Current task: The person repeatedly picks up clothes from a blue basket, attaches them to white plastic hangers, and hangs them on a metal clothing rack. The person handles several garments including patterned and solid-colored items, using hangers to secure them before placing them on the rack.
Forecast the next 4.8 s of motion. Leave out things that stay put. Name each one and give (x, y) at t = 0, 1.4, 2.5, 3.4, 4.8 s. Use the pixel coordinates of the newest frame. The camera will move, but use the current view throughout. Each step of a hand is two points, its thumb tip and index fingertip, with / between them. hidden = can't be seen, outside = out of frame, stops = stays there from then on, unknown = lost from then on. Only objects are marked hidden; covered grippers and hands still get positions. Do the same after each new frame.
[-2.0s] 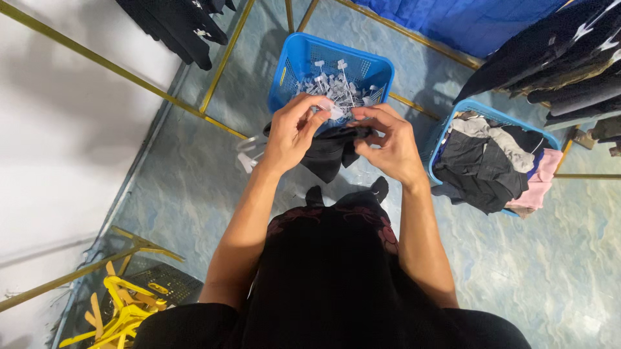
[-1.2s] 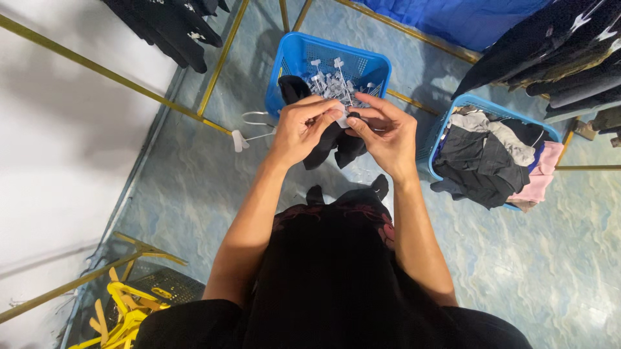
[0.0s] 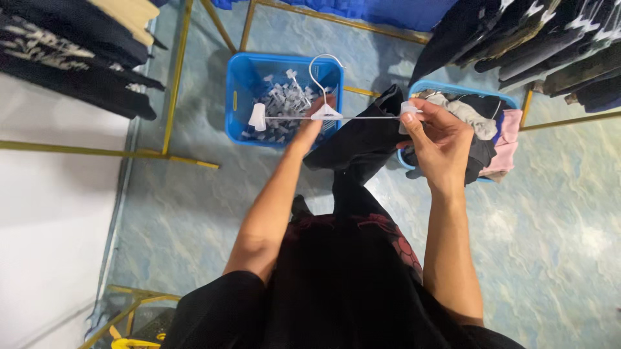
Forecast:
black trousers: (361, 141) (411, 60) (402, 68) (391, 71) (303, 118)
white clip hanger: (327, 114) (413, 34) (416, 8) (391, 34) (294, 73)
left hand: (326, 103)/(333, 95) (358, 46)/(338, 17) (385, 55)/(369, 28) (360, 48)/(361, 39) (231, 120)/(222, 107)
right hand: (405, 114)/(410, 100) (494, 29)/(485, 21) (403, 23)/outside (381, 41)/(381, 29) (313, 77)/(312, 68)

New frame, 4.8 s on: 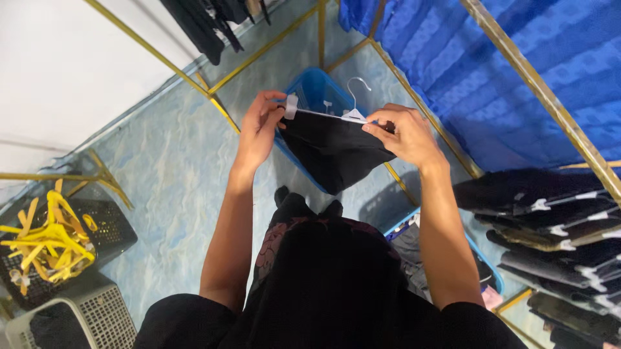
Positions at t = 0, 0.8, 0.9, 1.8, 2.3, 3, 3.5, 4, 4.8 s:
black trousers: (333, 150) (255, 156) (241, 146) (118, 136) (156, 99) (157, 42) outside outside outside
white clip hanger: (353, 115) (230, 109) (207, 106) (55, 80) (62, 9) outside outside outside outside
left hand: (283, 108)/(285, 95) (198, 130)/(197, 127) (183, 135)/(173, 119) (87, 90)/(100, 84) (103, 23)/(111, 23) outside outside outside outside
right hand: (364, 130)/(369, 123) (242, 105)/(243, 101) (215, 103)/(216, 100) (48, 68)/(46, 63) (103, 80)/(123, 64) outside outside outside outside

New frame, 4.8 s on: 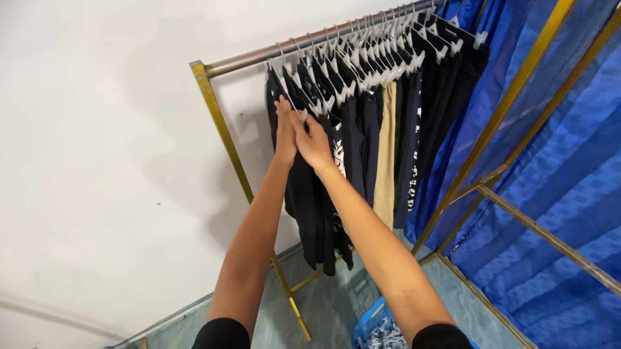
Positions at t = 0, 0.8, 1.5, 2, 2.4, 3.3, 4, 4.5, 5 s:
black trousers: (303, 189) (286, 175) (286, 175) (286, 175) (286, 175) hidden hidden hidden hidden
left hand: (289, 112)/(281, 100) (280, 184)/(282, 177) (307, 240)/(305, 237) (380, 292)/(380, 294) (384, 317)/(382, 316) (384, 346)/(386, 328) (379, 310)/(376, 306) (366, 314)/(367, 307) (365, 315)/(365, 308)
right hand: (296, 118)/(294, 121) (308, 173)/(304, 177) (333, 239)/(325, 238) (432, 325)/(426, 322) (418, 344)/(415, 333) (388, 322)/(390, 321) (396, 315)/(393, 315) (368, 322)/(368, 318) (374, 327)/(379, 331)

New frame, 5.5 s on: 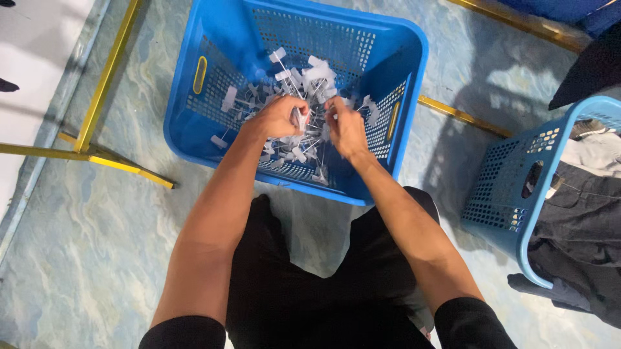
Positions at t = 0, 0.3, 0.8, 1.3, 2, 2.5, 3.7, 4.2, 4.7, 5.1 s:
white clip hanger: (328, 95) (327, 91) (337, 95) (352, 99) (333, 111) (370, 91) (525, 195) (598, 196) outside outside
dark gray jeans: (580, 208) (580, 208) (580, 208) (580, 208) (580, 208) (580, 208) (516, 202) (503, 203) (493, 196) (482, 198)
left hand: (301, 132)/(305, 117) (300, 131)/(304, 127) (301, 109)/(293, 99) (334, 123)/(313, 89) (301, 106)/(293, 89) (321, 93)/(322, 100) (522, 212)/(531, 196) (616, 221)/(600, 200) outside outside
right hand: (329, 115)/(329, 105) (331, 116)/(328, 102) (335, 107)/(341, 99) (342, 103)/(349, 94) (328, 113)/(337, 108) (358, 89)/(364, 78) (608, 255)/outside (587, 244)/(591, 245) outside outside

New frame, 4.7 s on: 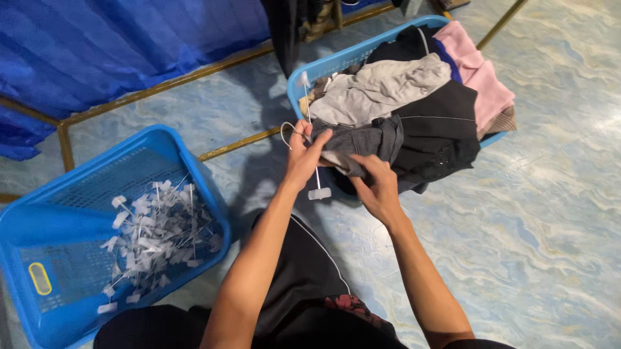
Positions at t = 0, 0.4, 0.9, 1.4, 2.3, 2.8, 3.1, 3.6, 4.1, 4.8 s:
white clip hanger: (310, 136) (244, 159) outside hidden hidden hidden hidden hidden hidden hidden
dark gray jeans: (361, 143) (305, 183) hidden hidden hidden hidden hidden hidden hidden hidden
left hand: (331, 133)/(311, 136) (290, 184)/(271, 160) outside unknown
right hand: (351, 175)/(352, 157) (333, 167)/(325, 157) unknown

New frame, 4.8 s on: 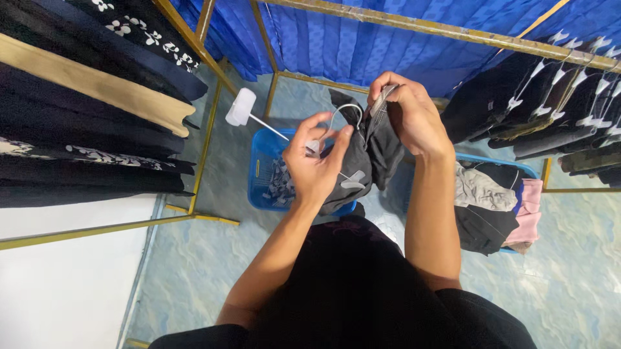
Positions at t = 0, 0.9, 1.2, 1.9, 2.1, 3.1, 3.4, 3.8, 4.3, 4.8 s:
white clip hanger: (309, 146) (302, 125) (305, 130) (325, 115) (331, 118) (343, 117) (346, 117) (320, 131) (272, 148) (201, 174)
dark gray jeans: (364, 150) (344, 137) (351, 136) (352, 123) (354, 128) (371, 133) (375, 133) (360, 145) (307, 146) (238, 170)
left hand: (344, 128)/(329, 115) (342, 137)/(324, 113) (349, 133)/(335, 123) (354, 110)/(347, 111) (350, 113)/(344, 117) (363, 123)/(356, 124) (367, 120)/(360, 125) (344, 124)/(338, 125) (298, 145)/(289, 144) (226, 157)/(225, 157)
right hand: (387, 95)/(375, 99) (380, 105)/(370, 106) (383, 99)/(375, 96) (361, 126)/(366, 106) (362, 126)/(363, 108) (379, 123)/(383, 110) (375, 125)/(377, 110) (373, 129)/(372, 120) (328, 134)/(316, 113) (250, 141)/(245, 138)

